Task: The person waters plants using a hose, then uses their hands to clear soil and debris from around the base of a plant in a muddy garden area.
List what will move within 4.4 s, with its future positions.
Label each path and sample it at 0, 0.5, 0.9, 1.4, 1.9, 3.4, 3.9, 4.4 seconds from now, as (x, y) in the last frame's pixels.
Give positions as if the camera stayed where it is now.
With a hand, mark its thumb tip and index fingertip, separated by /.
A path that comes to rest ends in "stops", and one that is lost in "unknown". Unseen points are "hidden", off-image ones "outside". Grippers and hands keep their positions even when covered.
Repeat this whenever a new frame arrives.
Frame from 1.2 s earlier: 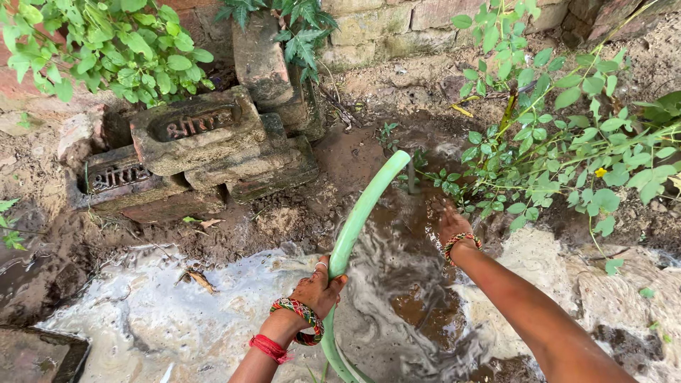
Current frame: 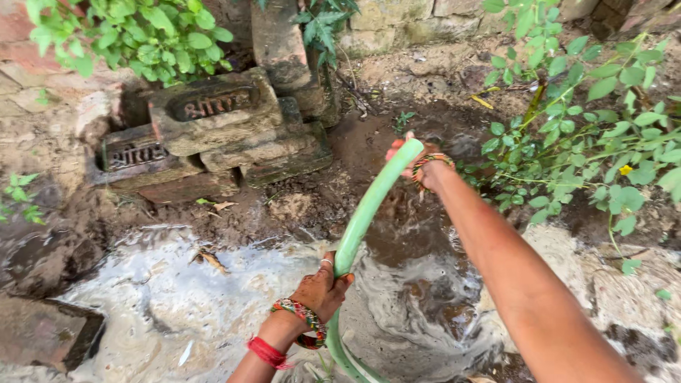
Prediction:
light green garden hose: (340, 266) (338, 264) (355, 252) (382, 266) (402, 268) (416, 260) (414, 259) (409, 236)
left hand: (345, 277)/(338, 266) (343, 275)/(332, 266) (362, 244)/(346, 242) (396, 214)/(374, 215) (406, 203)/(397, 206) (416, 197)/(409, 194) (415, 197)/(408, 195) (397, 177)/(384, 167)
right hand: (410, 136)/(397, 147) (395, 156)/(387, 157) (389, 221)/(371, 236) (392, 252)/(375, 259) (412, 232)/(392, 261) (418, 225)/(400, 250) (417, 225)/(402, 253) (403, 198)/(389, 212)

